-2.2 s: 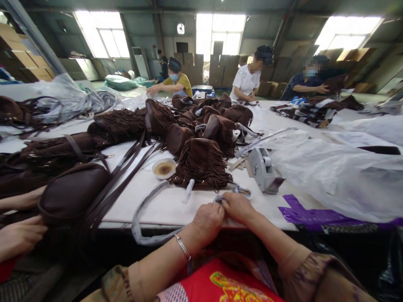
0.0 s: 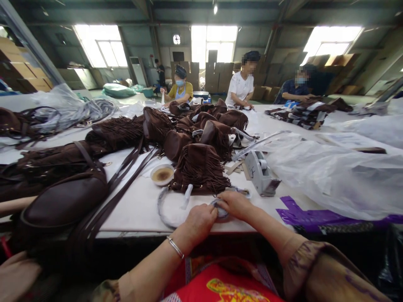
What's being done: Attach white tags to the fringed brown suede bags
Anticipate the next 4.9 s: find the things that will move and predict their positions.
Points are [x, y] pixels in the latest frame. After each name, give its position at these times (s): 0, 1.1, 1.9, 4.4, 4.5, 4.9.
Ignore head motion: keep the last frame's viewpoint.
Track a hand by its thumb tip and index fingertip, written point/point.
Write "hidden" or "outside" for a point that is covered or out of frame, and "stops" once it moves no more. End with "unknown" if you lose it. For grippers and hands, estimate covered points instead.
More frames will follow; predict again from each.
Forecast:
bag strap wrapped in white plastic: [219, 210] [211, 215] [207, 211] hidden hidden [212, 195]
left hand: [212, 218]/[215, 217] [206, 223]/[206, 219] [201, 218]/[203, 218] unknown
right hand: [219, 204]/[221, 205] [211, 208]/[213, 208] [210, 202]/[208, 199] [236, 163]/[234, 166] [238, 161]/[236, 163] [244, 174]/[233, 184]

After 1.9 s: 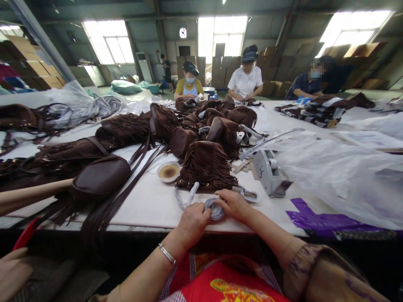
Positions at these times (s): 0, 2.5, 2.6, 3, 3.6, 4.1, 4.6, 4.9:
bag strap wrapped in white plastic: [214, 209] hidden hidden [220, 193] [223, 195] stops
small cardboard and paper strip: hidden hidden hidden [250, 186] [264, 191] [256, 207] [250, 213] [256, 209]
right hand: [217, 200]/[214, 197] [244, 161]/[242, 164] [247, 159]/[244, 161] [254, 173]/[242, 183] [266, 187]/[265, 189] [267, 203]/[269, 208] [260, 210]/[260, 215] [257, 212]/[253, 216]

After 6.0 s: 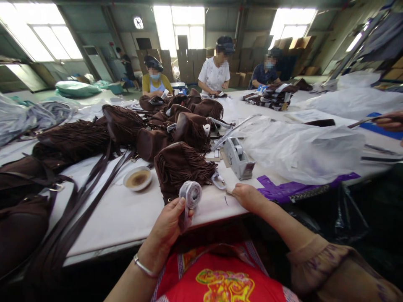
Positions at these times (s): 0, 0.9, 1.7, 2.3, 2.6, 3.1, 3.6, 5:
small cardboard and paper strip: [229, 180] [246, 171] [250, 172] [233, 184] [228, 183] [219, 181] [205, 203] [204, 199]
right hand: [234, 194]/[236, 200] [244, 181]/[244, 183] [250, 170]/[252, 164] [237, 186]/[241, 190] [224, 162]/[225, 162] [221, 176]/[221, 183] [208, 199]/[209, 197] [206, 202]/[213, 210]

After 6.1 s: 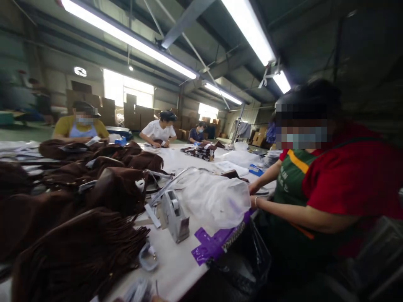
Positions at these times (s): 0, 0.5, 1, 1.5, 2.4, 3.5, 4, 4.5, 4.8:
bag strap wrapped in white plastic: [137, 292] outside outside outside outside outside outside outside outside

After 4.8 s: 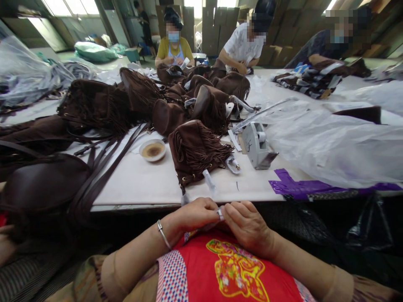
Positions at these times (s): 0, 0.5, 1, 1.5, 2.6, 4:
bag strap wrapped in white plastic: [219, 215] [226, 207] [237, 213] [224, 180] [228, 180] [228, 180]
small cardboard and paper strip: [220, 215] [225, 207] [231, 216] [224, 181] [231, 185] [228, 183]
left hand: [224, 219]/[214, 226] [224, 207]/[217, 217] [235, 216]/[222, 228] [224, 179]/[224, 192] [230, 191]/[232, 192] [230, 188]/[231, 193]
right hand: [228, 221]/[220, 215] [275, 165]/[271, 157] [270, 142]/[269, 148] [272, 158]/[269, 162] [236, 189]/[241, 199] [232, 192]/[227, 191]

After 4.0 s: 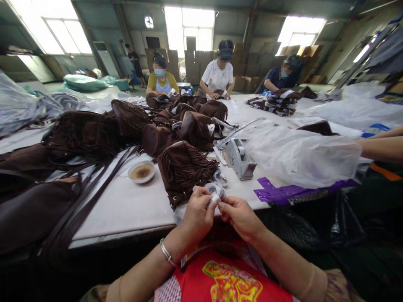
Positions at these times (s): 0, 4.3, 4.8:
bag strap wrapped in white plastic: [214, 193] [178, 127] [178, 127]
fringed brown suede bag: [197, 130] [186, 166] [187, 173]
left hand: [216, 201]/[218, 206] [169, 166]/[169, 160] [175, 174]/[174, 172]
right hand: [218, 204]/[215, 204] [243, 131]/[244, 133] unknown

